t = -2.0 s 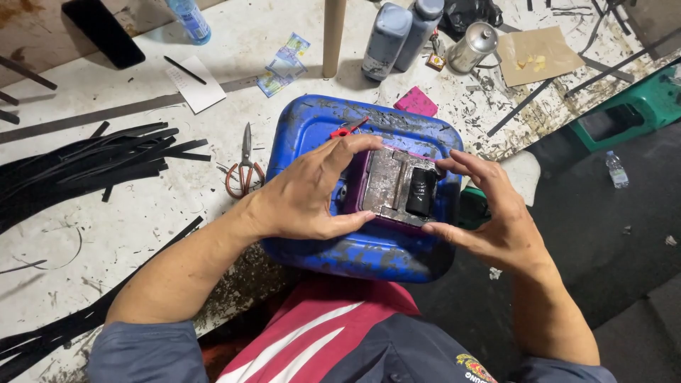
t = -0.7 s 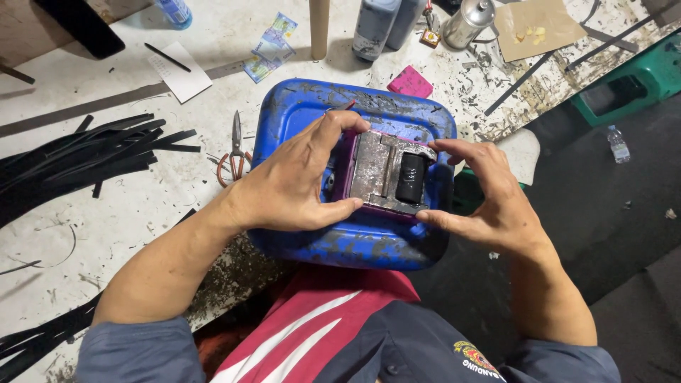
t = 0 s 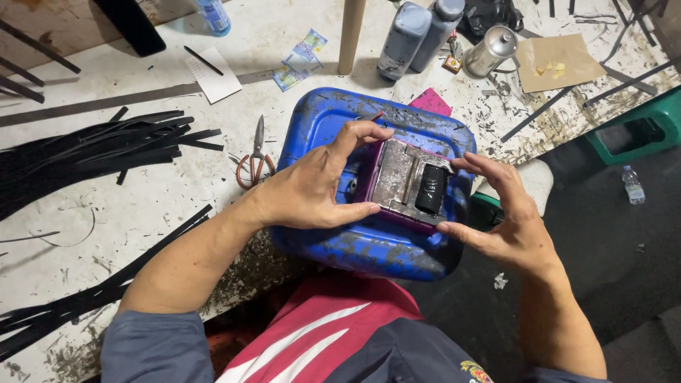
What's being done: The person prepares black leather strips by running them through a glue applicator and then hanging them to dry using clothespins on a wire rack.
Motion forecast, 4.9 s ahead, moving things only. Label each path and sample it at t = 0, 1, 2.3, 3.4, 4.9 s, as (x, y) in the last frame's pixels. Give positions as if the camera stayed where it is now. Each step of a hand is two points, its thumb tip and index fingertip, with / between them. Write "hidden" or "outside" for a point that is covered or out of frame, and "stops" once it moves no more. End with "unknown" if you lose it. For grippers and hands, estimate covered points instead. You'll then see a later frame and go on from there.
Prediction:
pink rectangular plastic lid: (430, 104) (430, 104) (430, 104) (430, 104) (461, 160)
left hand: (377, 209)/(387, 133) (377, 213)/(387, 135) (353, 143)/(366, 98) (423, 246)/(444, 139) (370, 222)/(359, 129)
right hand: (442, 231)/(470, 156) (440, 232)/(465, 151) (422, 239)/(452, 149) (446, 136)/(458, 119) (483, 220)/(506, 122)

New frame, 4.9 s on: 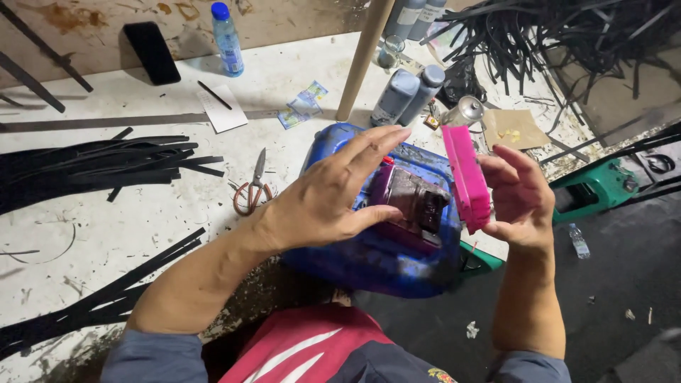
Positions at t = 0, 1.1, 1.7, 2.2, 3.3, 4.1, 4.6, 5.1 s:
magenta glue applicator box with black roller: (411, 206) (391, 222) (402, 203) (422, 205) (411, 208) (415, 210) (418, 211) (420, 212)
pink rectangular plastic lid: (466, 177) (337, 204) (330, 208) (353, 217) (356, 194) (354, 191) (356, 194) (351, 200)
left hand: (399, 217)/(405, 134) (329, 266)/(323, 115) (328, 251)/(342, 161) (351, 244)/(365, 181) (346, 226)/(361, 151) (345, 224)/(361, 147) (346, 227)/(359, 151) (308, 208)/(301, 170)
right hand: (485, 226)/(501, 149) (346, 246)/(359, 164) (392, 241)/(400, 156) (407, 247)/(426, 157) (400, 251)/(410, 156) (433, 259)/(467, 167) (438, 259)/(464, 167) (458, 270)/(492, 241)

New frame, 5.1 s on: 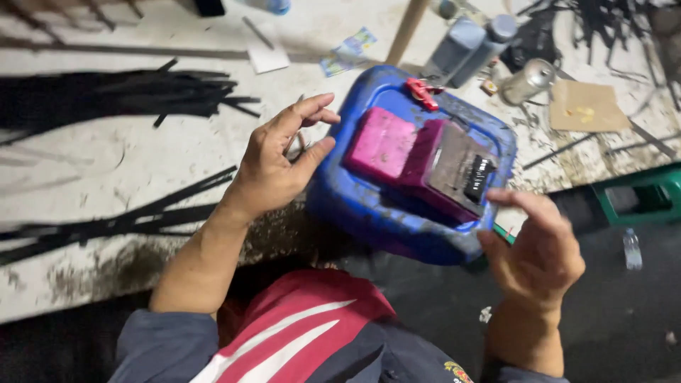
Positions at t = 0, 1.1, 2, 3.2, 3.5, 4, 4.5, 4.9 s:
long black leather strip: hidden (156, 203) (223, 172) (269, 168) (286, 176) (255, 174) (280, 174) (261, 147)
left hand: (330, 141)/(328, 96) (167, 241)/(166, 222) (209, 183)/(209, 162) (241, 175)/(248, 165) (263, 178)/(268, 171) (249, 122)/(243, 111) (274, 141)/(264, 129) (301, 218)/(342, 200)
right hand: (483, 234)/(531, 206) (227, 178)/(221, 167) (241, 171)/(246, 166) (316, 165)/(310, 159) (306, 175)/(309, 146) (254, 201)/(252, 203) (252, 197)/(266, 163) (313, 226)/(314, 185)

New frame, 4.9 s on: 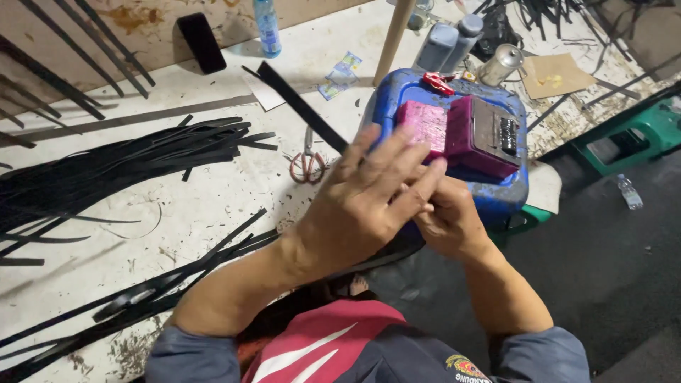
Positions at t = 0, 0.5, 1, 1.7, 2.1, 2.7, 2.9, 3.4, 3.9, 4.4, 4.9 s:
long black leather strip: (346, 151) (405, 176) (418, 174) (512, 135) (518, 118) (506, 122) (499, 120) (495, 121) (506, 125) (513, 127) (517, 129)
left hand: (419, 186)/(444, 164) (402, 186)/(385, 172) (380, 162)/(389, 167) (473, 135)/(480, 126) (482, 112)/(480, 107) (498, 122)/(495, 120) (488, 119)/(489, 115) (481, 117)/(479, 119) (491, 127)/(483, 126) (499, 133)/(492, 136) (502, 127)/(493, 132)
right hand: (410, 201)/(395, 172) (418, 185)/(403, 172) (438, 190)/(425, 177) (536, 153)/(520, 138) (559, 142)/(538, 127) (524, 127)/(516, 120) (522, 126)/(510, 120) (512, 123)/(505, 120) (524, 131)/(518, 124) (525, 131)/(520, 126) (532, 138)/(527, 132)

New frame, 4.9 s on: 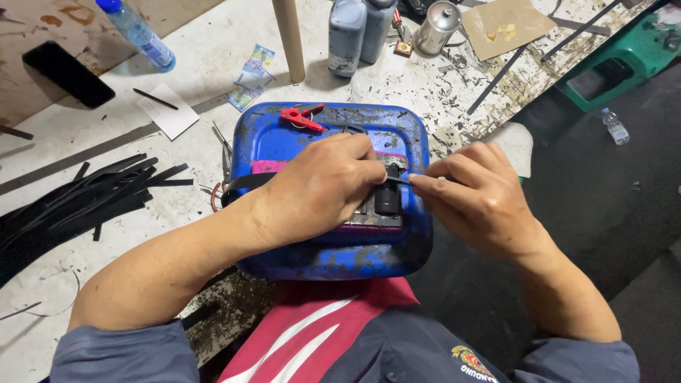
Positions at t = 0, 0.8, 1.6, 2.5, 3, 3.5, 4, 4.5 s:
left hand: (377, 181)/(367, 188) (373, 181)/(367, 187) (372, 177)/(377, 185) (374, 177)/(381, 185) (373, 177)/(379, 187) stops
right hand: (419, 187)/(410, 180) (432, 189)/(437, 192) (405, 177)/(403, 179) (403, 177)/(402, 178) (405, 179)/(405, 183) (418, 183)/(420, 187) (430, 189)/(431, 190) (438, 194)/(442, 195)

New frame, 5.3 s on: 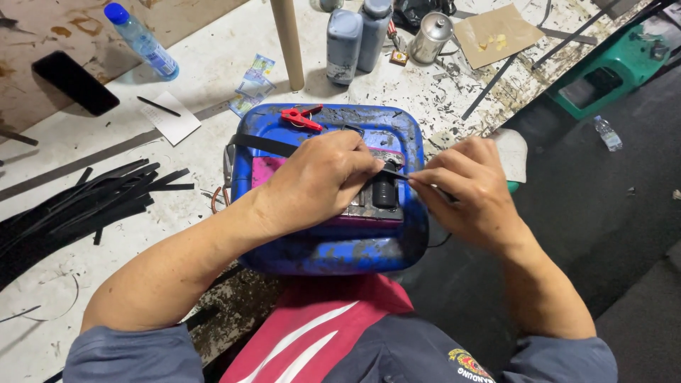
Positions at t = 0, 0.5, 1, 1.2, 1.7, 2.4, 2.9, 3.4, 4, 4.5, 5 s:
long black leather strip: (395, 173) (399, 175) (401, 175) (389, 170) (389, 169) (398, 172) (393, 169) (389, 168) (400, 173) (401, 174) (415, 176)
left hand: (372, 171)/(373, 178) (370, 170)/(372, 177) (372, 171)/(374, 176) (372, 170)/(374, 177) (373, 170)/(374, 177) (369, 167)/(374, 175) (372, 170)/(376, 177) (372, 170)/(376, 177) (372, 171)/(376, 177) (376, 168)/(382, 179) (389, 156)/(393, 167)
right hand: (412, 178)/(413, 183) (421, 183)/(423, 186) (426, 183)/(428, 184) (400, 172)/(399, 174) (398, 169)/(398, 172) (419, 180)/(422, 180) (407, 178)/(408, 173) (396, 170)/(397, 172) (418, 178)/(424, 180) (413, 175)/(414, 178) (435, 178)/(436, 182)

